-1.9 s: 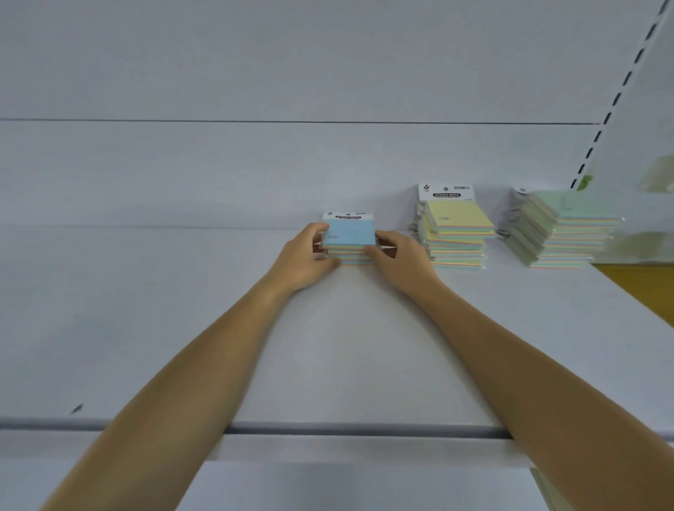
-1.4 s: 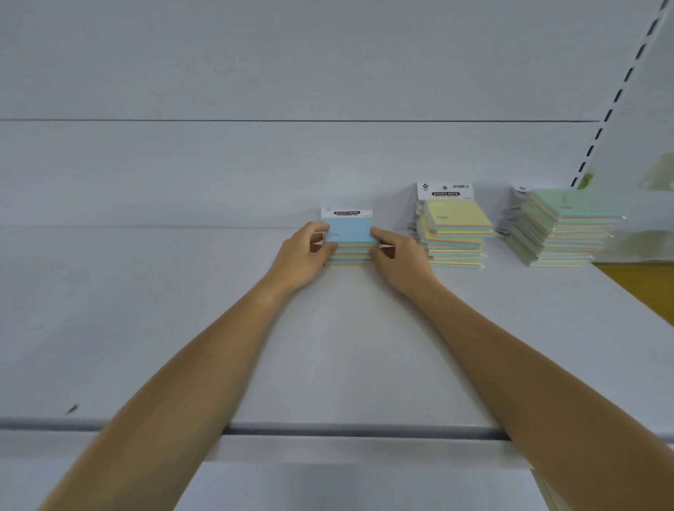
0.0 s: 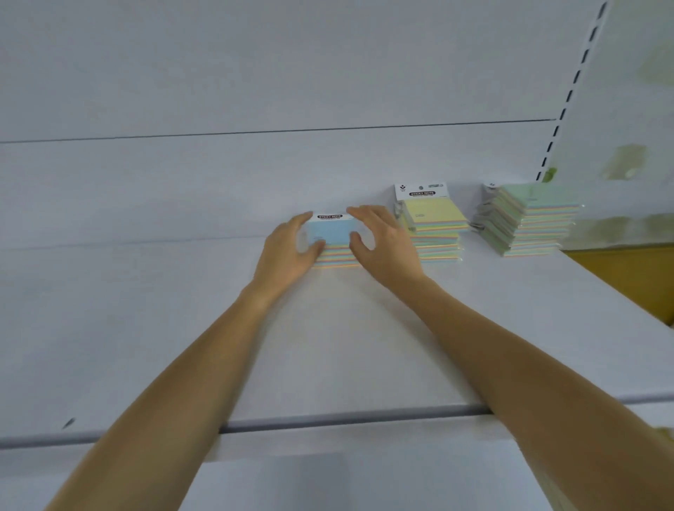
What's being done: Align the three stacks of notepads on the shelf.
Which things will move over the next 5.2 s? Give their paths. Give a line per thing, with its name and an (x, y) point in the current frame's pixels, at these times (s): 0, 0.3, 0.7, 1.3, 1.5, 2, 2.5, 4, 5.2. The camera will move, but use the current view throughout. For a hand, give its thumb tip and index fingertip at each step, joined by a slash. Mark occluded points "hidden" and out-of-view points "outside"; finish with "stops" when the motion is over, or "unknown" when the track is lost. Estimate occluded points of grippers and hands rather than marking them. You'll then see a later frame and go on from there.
yellow-topped notepad stack: (433, 224) (433, 224) (447, 226) (440, 224) (441, 225) (435, 225) (433, 225) (432, 224) (416, 224)
left hand: (321, 239)/(310, 211) (401, 208)/(387, 180) (435, 229)/(415, 203) (427, 228)/(415, 206) (423, 231)/(419, 207) (424, 253)/(402, 214) (429, 253)/(404, 219) (422, 234)/(413, 212) (517, 226)/(497, 196)
right hand: (355, 231)/(350, 206) (439, 205)/(445, 171) (459, 242)/(456, 210) (465, 223)/(456, 212) (462, 227)/(458, 210) (459, 246)/(468, 210) (457, 254)/(466, 214) (464, 232)/(458, 208) (580, 207)/(601, 182)

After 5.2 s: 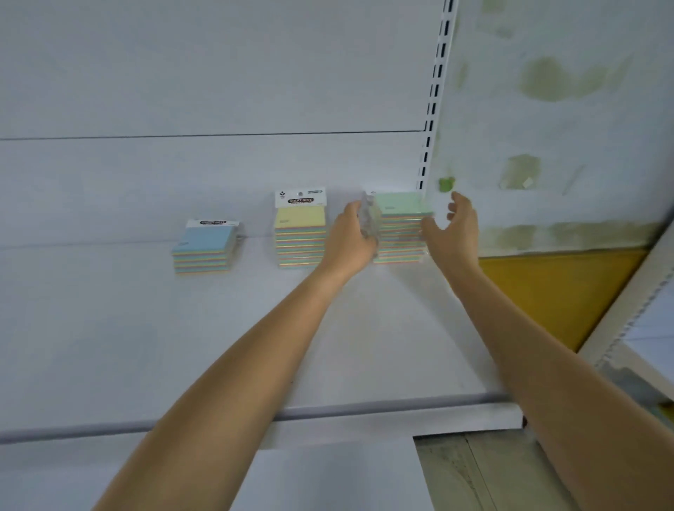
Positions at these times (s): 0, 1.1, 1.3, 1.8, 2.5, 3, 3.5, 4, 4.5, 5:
left hand: (372, 235)/(359, 205) (386, 247)/(380, 249) (386, 247)/(377, 246) (385, 238)/(374, 236) (384, 251)/(374, 238) (377, 237)/(372, 226) (383, 229)/(378, 222) (383, 221)/(380, 205) (385, 216)/(387, 204) (385, 217)/(375, 194)
right hand: (428, 216)/(453, 192) (425, 242)/(417, 244) (425, 241)/(426, 234) (430, 237)/(428, 232) (425, 247)/(417, 236) (430, 238)/(428, 231) (432, 225)/(433, 219) (430, 221)/(423, 215) (431, 217)/(432, 203) (435, 218)/(446, 200)

